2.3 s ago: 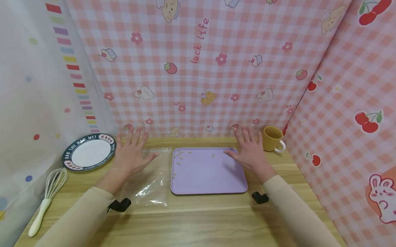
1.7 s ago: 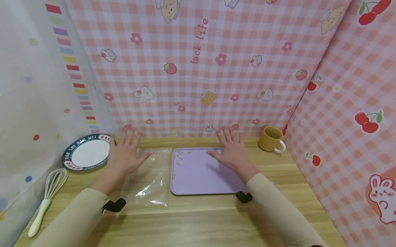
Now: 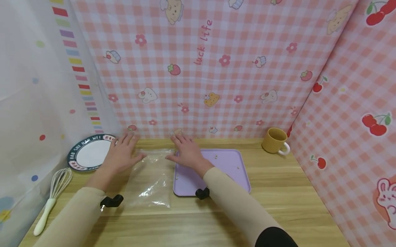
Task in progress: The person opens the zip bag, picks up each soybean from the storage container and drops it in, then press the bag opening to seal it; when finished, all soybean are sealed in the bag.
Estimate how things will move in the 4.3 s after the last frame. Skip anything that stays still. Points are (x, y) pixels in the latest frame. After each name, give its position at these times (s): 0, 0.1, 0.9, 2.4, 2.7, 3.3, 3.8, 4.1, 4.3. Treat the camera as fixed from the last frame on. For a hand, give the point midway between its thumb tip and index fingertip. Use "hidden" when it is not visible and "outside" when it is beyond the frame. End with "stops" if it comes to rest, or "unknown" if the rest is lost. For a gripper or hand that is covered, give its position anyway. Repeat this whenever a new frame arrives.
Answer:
clear plastic zip bag: (150, 179) (150, 179) (150, 179) (148, 179) (148, 178) (145, 181) (152, 175) (162, 178) (171, 181)
left hand: (144, 144) (146, 145) (153, 147) (149, 147) (148, 145) (144, 144) (147, 145) (156, 147) (162, 149)
right hand: (169, 145) (168, 147) (164, 149) (163, 147) (163, 144) (161, 145) (168, 144) (179, 146) (185, 148)

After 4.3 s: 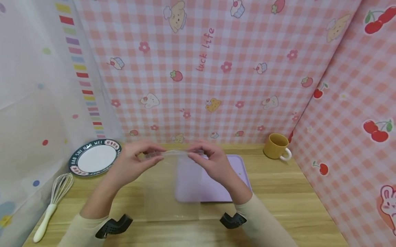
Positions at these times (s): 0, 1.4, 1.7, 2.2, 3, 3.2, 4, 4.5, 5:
clear plastic zip bag: (174, 186) (185, 191) (187, 189) (189, 188) (190, 188) (190, 188) (190, 190) (191, 191) (190, 196)
left hand: (164, 154) (179, 158) (179, 159) (179, 157) (181, 160) (181, 159) (183, 162) (183, 163) (185, 165)
right hand: (188, 153) (203, 157) (204, 157) (205, 158) (203, 157) (202, 159) (199, 160) stops

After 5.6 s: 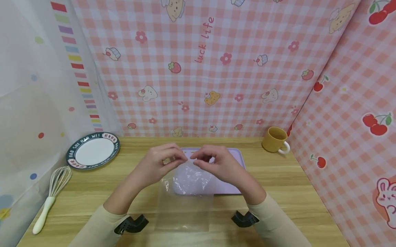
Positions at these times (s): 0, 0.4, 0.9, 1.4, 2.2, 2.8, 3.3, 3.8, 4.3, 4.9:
clear plastic zip bag: (185, 193) (184, 195) (183, 198) (181, 197) (178, 198) (172, 196) (173, 191) (175, 189) (174, 187) (169, 187)
left hand: (184, 160) (187, 162) (188, 166) (187, 165) (187, 167) (182, 166) (177, 163) (177, 163) (177, 169) (175, 167)
right hand: (192, 160) (192, 161) (192, 160) (194, 158) (195, 159) (198, 158) (200, 158) (199, 159) (199, 159) (197, 165)

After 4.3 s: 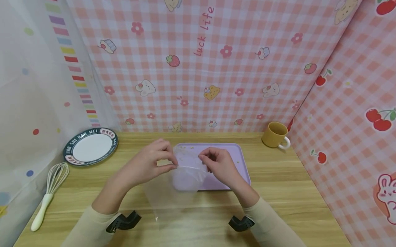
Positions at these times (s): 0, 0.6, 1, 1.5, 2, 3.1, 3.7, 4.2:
clear plastic zip bag: (173, 185) (168, 184) (168, 186) (166, 186) (163, 186) (169, 176) (164, 174) (155, 170)
left hand: (176, 166) (174, 164) (169, 164) (172, 163) (174, 164) (177, 163) (172, 159) (164, 156)
right hand: (198, 156) (196, 162) (198, 162) (196, 161) (188, 170) (181, 166) (179, 166) (176, 163)

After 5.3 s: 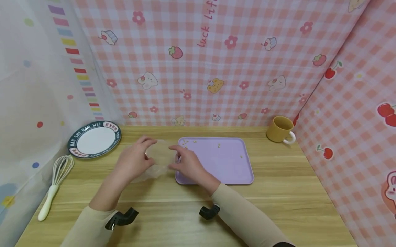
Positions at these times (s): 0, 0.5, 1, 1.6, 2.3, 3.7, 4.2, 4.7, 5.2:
small yellow soybean: (241, 156) (241, 156) (241, 156) (241, 156) (241, 156) (241, 156) (241, 156) (240, 154) (226, 147)
right hand: (169, 155) (164, 154) (162, 153) (179, 151) (216, 150) (239, 156) (239, 156) (238, 152) (224, 146)

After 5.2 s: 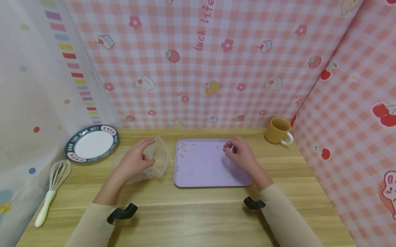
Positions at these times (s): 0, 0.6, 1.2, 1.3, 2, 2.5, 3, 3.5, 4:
small yellow soybean: (223, 149) (176, 152) (156, 152) (157, 152) hidden hidden hidden hidden hidden
right hand: (222, 148) (177, 151) (158, 151) (158, 151) (174, 148) (185, 154) stops

